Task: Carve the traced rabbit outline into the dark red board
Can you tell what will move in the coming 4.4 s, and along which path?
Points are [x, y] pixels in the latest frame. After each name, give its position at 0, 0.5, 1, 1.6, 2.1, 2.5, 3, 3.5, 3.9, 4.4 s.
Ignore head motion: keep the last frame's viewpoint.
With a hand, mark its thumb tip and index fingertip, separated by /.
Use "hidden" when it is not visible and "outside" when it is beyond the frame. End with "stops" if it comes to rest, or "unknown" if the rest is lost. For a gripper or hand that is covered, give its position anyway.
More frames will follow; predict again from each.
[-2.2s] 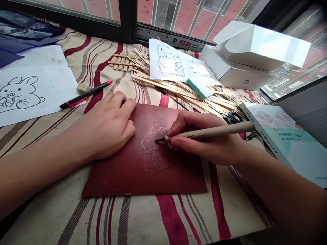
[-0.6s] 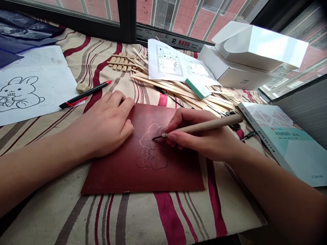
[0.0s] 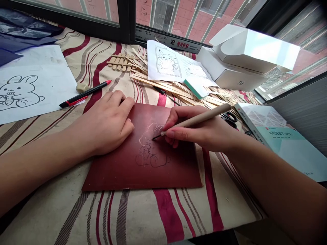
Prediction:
wooden-handled carving knife: [192, 122] [186, 118] [190, 121] [189, 119] [197, 131] [205, 128] [212, 119] [194, 105] [219, 114] [193, 121]
left hand: [128, 115]/[130, 113] [128, 115]/[129, 113] [127, 116]/[130, 112] [127, 116]/[130, 111] [128, 116]/[129, 113] [127, 116]/[129, 112] [126, 116]/[129, 113] [120, 109]/[126, 109] [119, 101]/[119, 104] [117, 108]/[114, 112]
right hand: [162, 142]/[171, 134] [164, 138]/[170, 129] [164, 140]/[171, 131] [160, 138]/[173, 131] [159, 135]/[172, 141] [164, 126]/[178, 135] [171, 119]/[164, 119] [167, 117]/[167, 108] [185, 97]/[169, 102] [155, 137]/[166, 128]

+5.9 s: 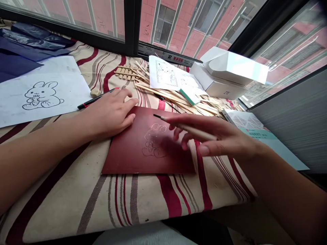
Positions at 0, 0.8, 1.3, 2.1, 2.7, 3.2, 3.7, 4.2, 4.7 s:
wooden-handled carving knife: [186, 128] [189, 138] [181, 143] [171, 139] [176, 135] [177, 130] [184, 126] [188, 131] [190, 136]
left hand: [134, 114]/[134, 105] [134, 114]/[133, 112] stops
right hand: [188, 151]/[169, 126] [183, 138]/[169, 134] [187, 148]/[171, 141] [174, 143]/[178, 151] [182, 138]/[176, 141] [188, 128]/[181, 138] [184, 126]/[172, 133] [182, 130]/[170, 132] [180, 136]/[170, 137]

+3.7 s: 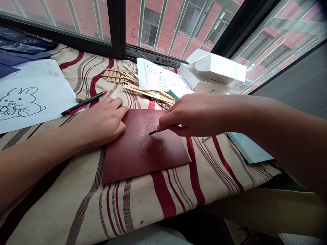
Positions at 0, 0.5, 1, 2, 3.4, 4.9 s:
wooden-handled carving knife: [174, 126] [177, 130] [180, 135] [160, 134] [179, 128] [176, 135]
right hand: [174, 126]/[163, 134] [171, 130]/[161, 132] [170, 136]/[161, 137] [161, 146]/[168, 153] [174, 132]/[165, 135] [176, 135]/[157, 135]

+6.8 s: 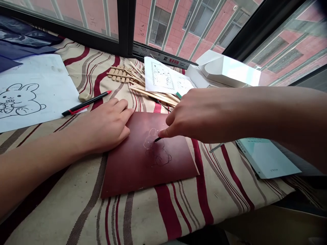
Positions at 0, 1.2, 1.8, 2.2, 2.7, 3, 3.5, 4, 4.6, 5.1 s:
wooden-handled carving knife: [174, 129] [176, 110] [185, 119] [195, 110] [165, 103] [162, 108] [161, 111] [162, 113] [163, 112] [164, 112]
right hand: [176, 118]/[165, 129] [169, 112]/[172, 114] [179, 120]/[174, 115] [204, 96]/[201, 88] [158, 77]/[160, 83] [153, 88]/[157, 91] [156, 84]/[155, 86] [155, 83]/[161, 93] [159, 81]/[164, 96] [160, 78]/[165, 97]

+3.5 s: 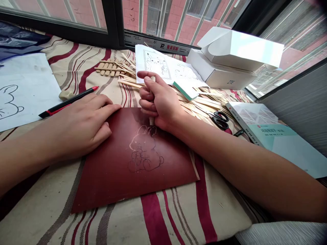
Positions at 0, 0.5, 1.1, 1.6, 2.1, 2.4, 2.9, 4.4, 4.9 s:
wooden-handled carving knife: [152, 105] [153, 108] [155, 106] [155, 106] [162, 103] [163, 101] [175, 110] [178, 121] [181, 125]
right hand: [142, 73]/[141, 75] [141, 72]/[149, 83] [146, 68]/[152, 86] [145, 64]/[154, 87] [158, 55]/[162, 82] [162, 43]/[169, 81] [170, 114]/[176, 109] [171, 128]/[165, 130] [174, 129]/[158, 133]

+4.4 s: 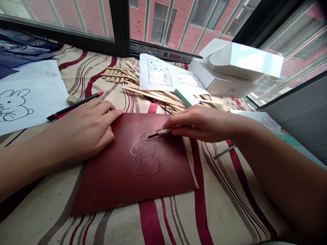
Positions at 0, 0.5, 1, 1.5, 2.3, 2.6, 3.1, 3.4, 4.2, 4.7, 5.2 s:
wooden-handled carving knife: [179, 128] [181, 132] [176, 130] [176, 126] [180, 130] [180, 138] [181, 131] [179, 132] [177, 133] [177, 134] [176, 131]
right hand: [171, 135]/[165, 136] [174, 136]/[159, 139] [174, 130]/[161, 143] [169, 130]/[164, 135] [176, 134]/[165, 136] [176, 136]/[175, 139] [171, 136]/[156, 135] [174, 131]/[155, 135] [177, 128]/[155, 135] [182, 130]/[165, 134] [167, 131]/[169, 133]

